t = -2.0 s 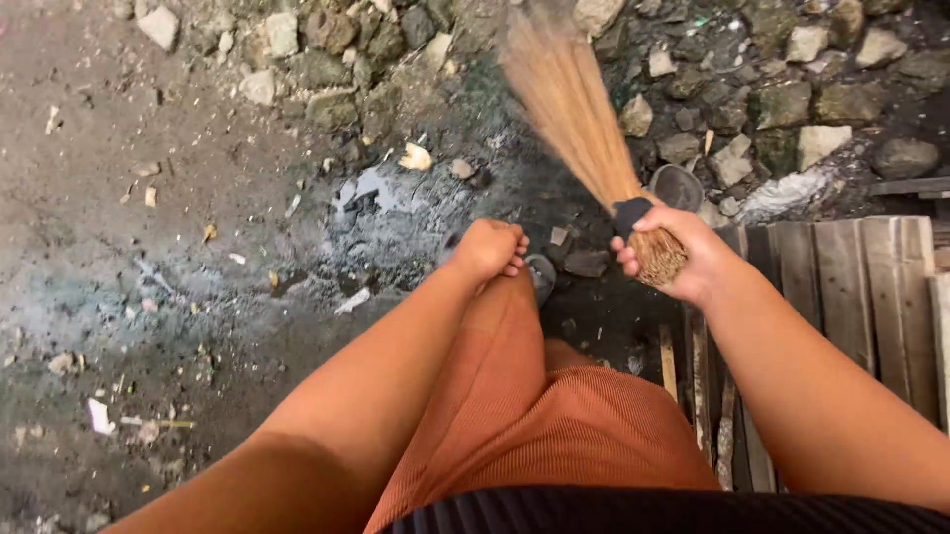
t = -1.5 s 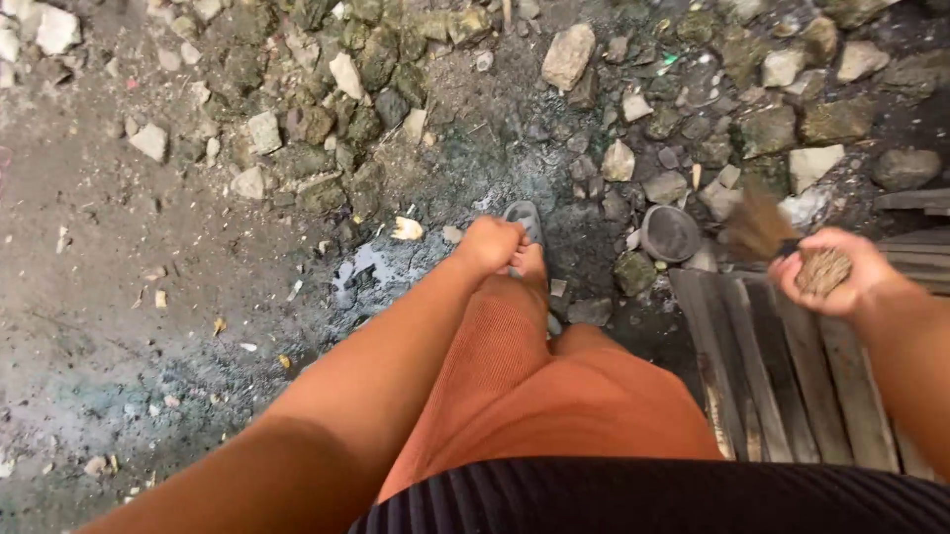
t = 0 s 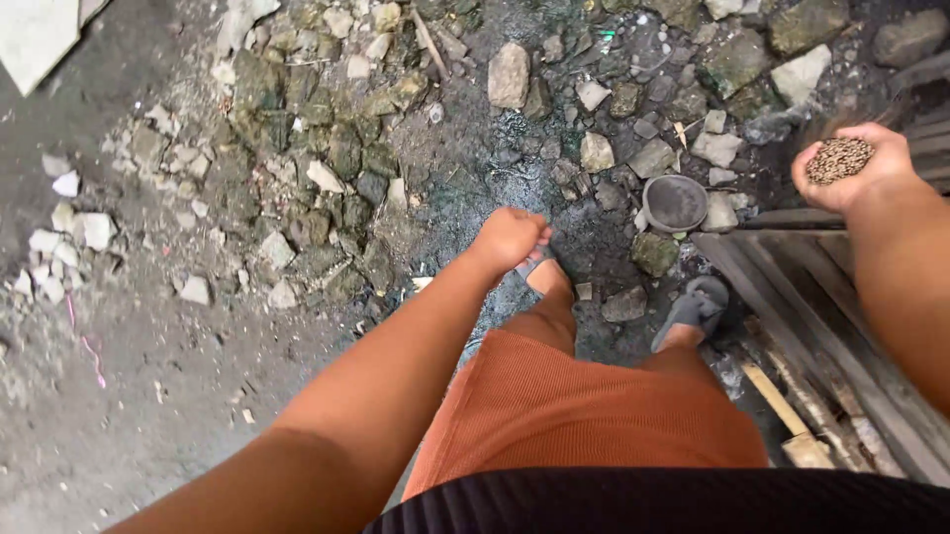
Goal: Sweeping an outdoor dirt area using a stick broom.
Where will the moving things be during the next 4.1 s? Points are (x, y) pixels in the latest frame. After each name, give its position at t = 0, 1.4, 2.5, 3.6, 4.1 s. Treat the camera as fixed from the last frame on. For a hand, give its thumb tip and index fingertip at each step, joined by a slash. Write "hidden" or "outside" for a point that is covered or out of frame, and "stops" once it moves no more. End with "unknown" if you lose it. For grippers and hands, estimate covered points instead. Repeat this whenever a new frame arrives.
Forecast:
stick broom: (843, 148) (728, 148) (783, 117) (810, 166) (770, 130)
crumpled clear plastic bag: (772, 126) hidden hidden (782, 113) (724, 148)
left hand: (542, 221)/(547, 235) (622, 263)/(625, 280) (609, 259)/(615, 277) (588, 284)/(592, 302) (594, 280)/(601, 296)
right hand: (833, 128)/(821, 136) (782, 177)/(770, 184) (851, 187)/(843, 150) (801, 141)/(797, 146) (776, 223)/(778, 162)

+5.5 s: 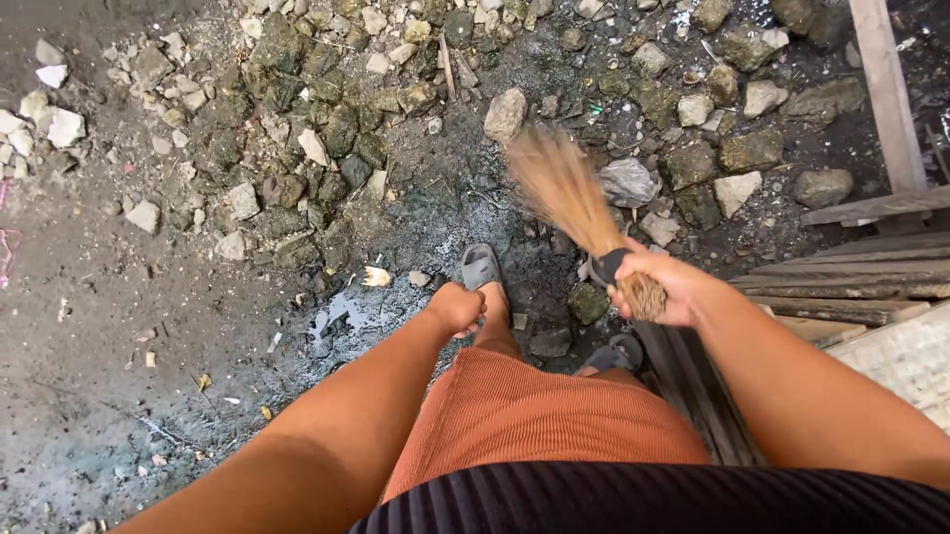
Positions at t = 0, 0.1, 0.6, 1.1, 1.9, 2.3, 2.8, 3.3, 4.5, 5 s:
stick broom: (582, 215) (524, 205) (657, 226) (525, 162) (517, 246) (644, 231) (484, 239) (554, 231) (459, 165) (228, 199)
crumpled clear plastic bag: (629, 182) (629, 182) (626, 181) (622, 191) (622, 191) (622, 191) (622, 191) (471, 191) (205, 167) outside
left hand: (482, 297)/(484, 313) (483, 297)/(486, 310) (486, 294)/(488, 310) (480, 292)/(484, 307) (487, 287)/(489, 303) (472, 304)/(474, 320) (461, 306)/(466, 322) (437, 315)/(441, 333) (370, 274)/(379, 287) (353, 279)/(361, 293)
right hand: (622, 275)/(619, 237) (603, 304)/(596, 244) (647, 256)/(651, 257) (592, 283)/(596, 212) (614, 342)/(587, 281) (633, 239)/(641, 242) (592, 332)/(570, 265) (578, 270)/(580, 267) (447, 197)/(455, 196) (312, 211)/(302, 196)

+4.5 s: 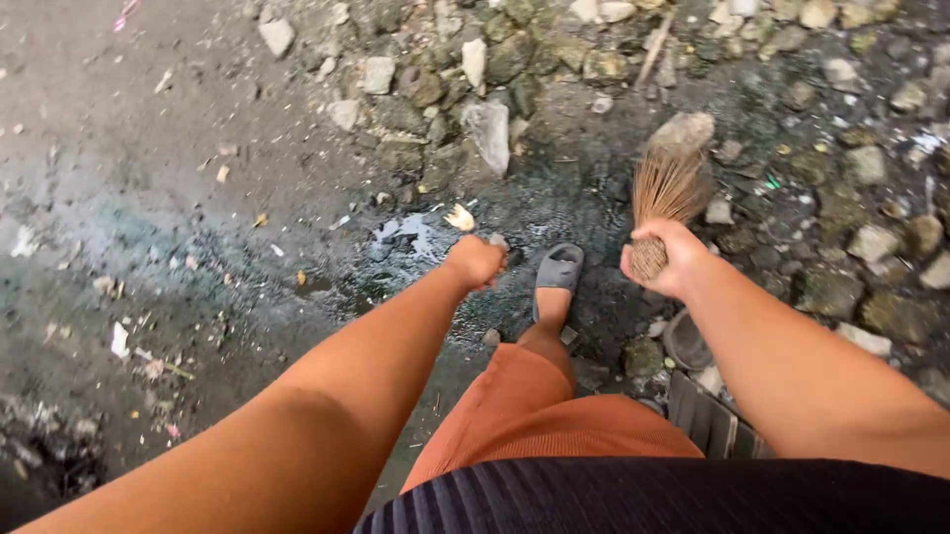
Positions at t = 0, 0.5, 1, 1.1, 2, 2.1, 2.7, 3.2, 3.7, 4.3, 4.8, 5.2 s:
stick broom: (663, 208) (432, 126) (409, 68) (390, 33) outside outside outside outside outside outside outside outside
crumpled clear plastic bag: (487, 133) outside (80, 220) stops
left hand: (501, 252)/(501, 269) (480, 247)/(481, 264) (469, 243)/(473, 260) (474, 227)/(476, 245) outside/(547, 16) outside outside outside outside outside outside outside
right hand: (629, 231)/(636, 233) (514, 193)/(497, 157) (503, 110)/(481, 109) (499, 94)/(467, 89) outside outside outside outside outside outside outside outside

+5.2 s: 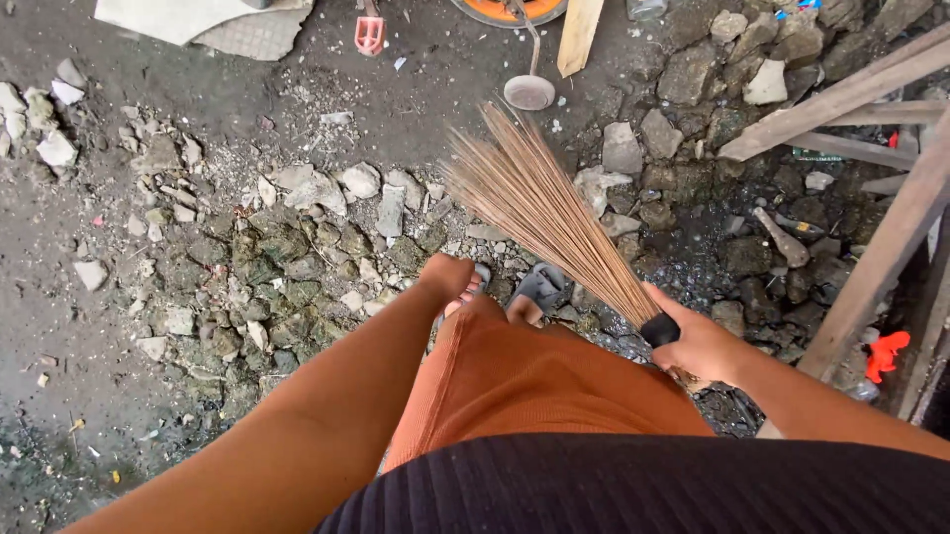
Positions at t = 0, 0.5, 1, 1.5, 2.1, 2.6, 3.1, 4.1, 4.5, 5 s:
stick broom: (564, 237) (579, 244) (622, 234) (585, 288) (568, 278) (600, 274) (164, 257) (321, 185) (215, 163) (360, 46)
crumpled clear plastic bag: (597, 187) (597, 187) (588, 196) (569, 216) (544, 218) (370, 244) (294, 206) (228, 174) stops
left hand: (471, 267)/(479, 281) (463, 283)/(470, 300) (463, 283)/(470, 299) (455, 300)/(462, 316) (454, 290)/(462, 307) (422, 303)/(425, 318) (321, 356)/(333, 368) (247, 337)/(272, 346) (272, 318)/(288, 327) (265, 197)/(286, 204)
right hand: (650, 360)/(648, 283) (608, 309)/(593, 260) (634, 327)/(665, 260) (658, 359)/(638, 293) (623, 340)/(602, 275) (584, 301)/(596, 296) (261, 272)/(255, 284) (338, 202)/(351, 202) (267, 140)/(281, 166) (356, 34)/(368, 56)

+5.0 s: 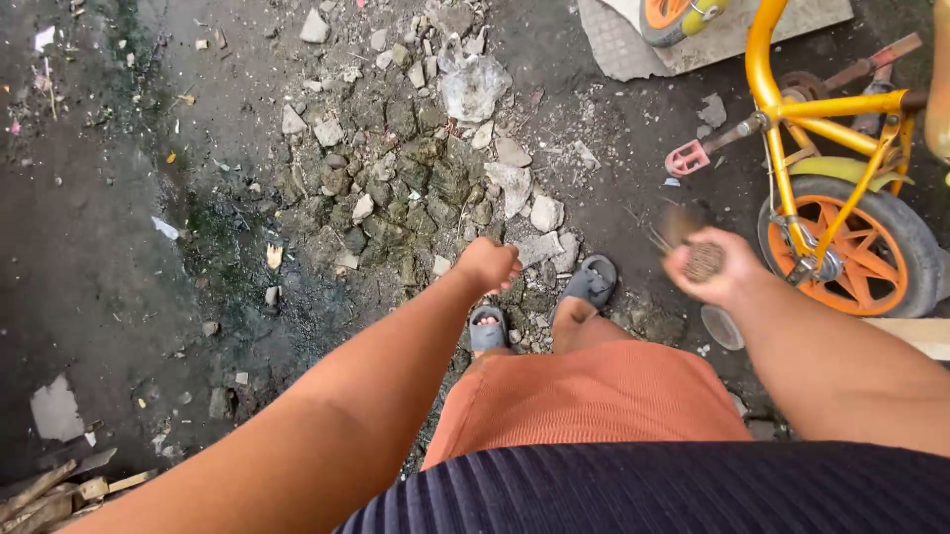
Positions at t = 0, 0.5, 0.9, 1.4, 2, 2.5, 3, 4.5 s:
stick broom: (687, 240) (686, 223) (604, 186) (487, 76) (478, 72) (523, 85) (622, 49) (555, 42)
left hand: (513, 251)/(517, 269) (526, 234)/(531, 253) (471, 207)/(481, 222) (384, 139)/(389, 154) (378, 93)/(387, 112) (385, 80)/(392, 97) (477, 85)/(483, 104) (488, 130)/(500, 144)
right hand: (697, 236)/(681, 247) (683, 228)/(688, 229) (638, 202)/(627, 207) (498, 69)/(485, 84) (489, 83)/(489, 94) (518, 65)/(523, 73) (596, 67)/(600, 66) (624, 47)/(613, 78)

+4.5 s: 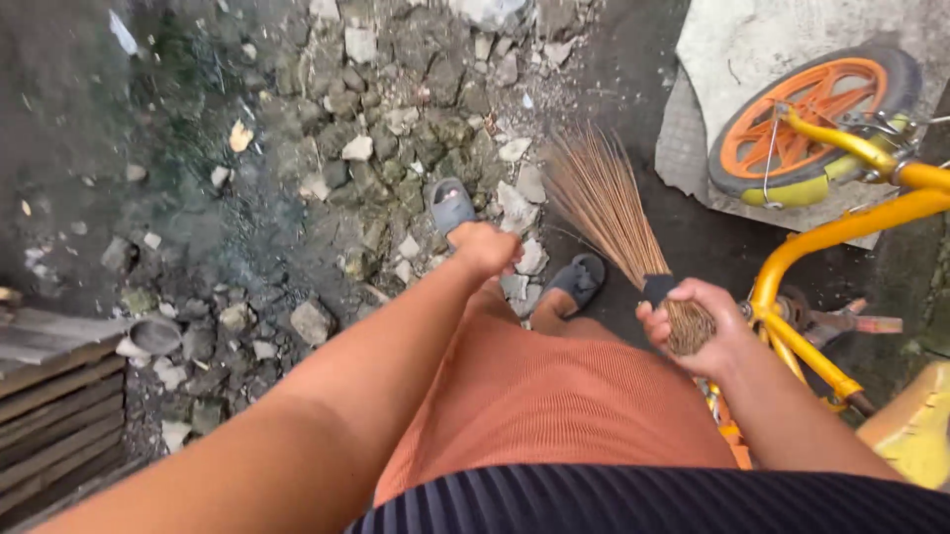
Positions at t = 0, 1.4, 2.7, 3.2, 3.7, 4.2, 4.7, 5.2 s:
stick broom: (623, 230) (459, 77) (591, 47) outside outside outside outside outside
left hand: (517, 241)/(521, 259) (369, 121)/(377, 139) (501, 54)/(512, 71) outside outside outside outside outside
right hand: (677, 292)/(651, 302) (472, 67)/(467, 88) (624, 26)/(627, 29) outside outside outside outside outside

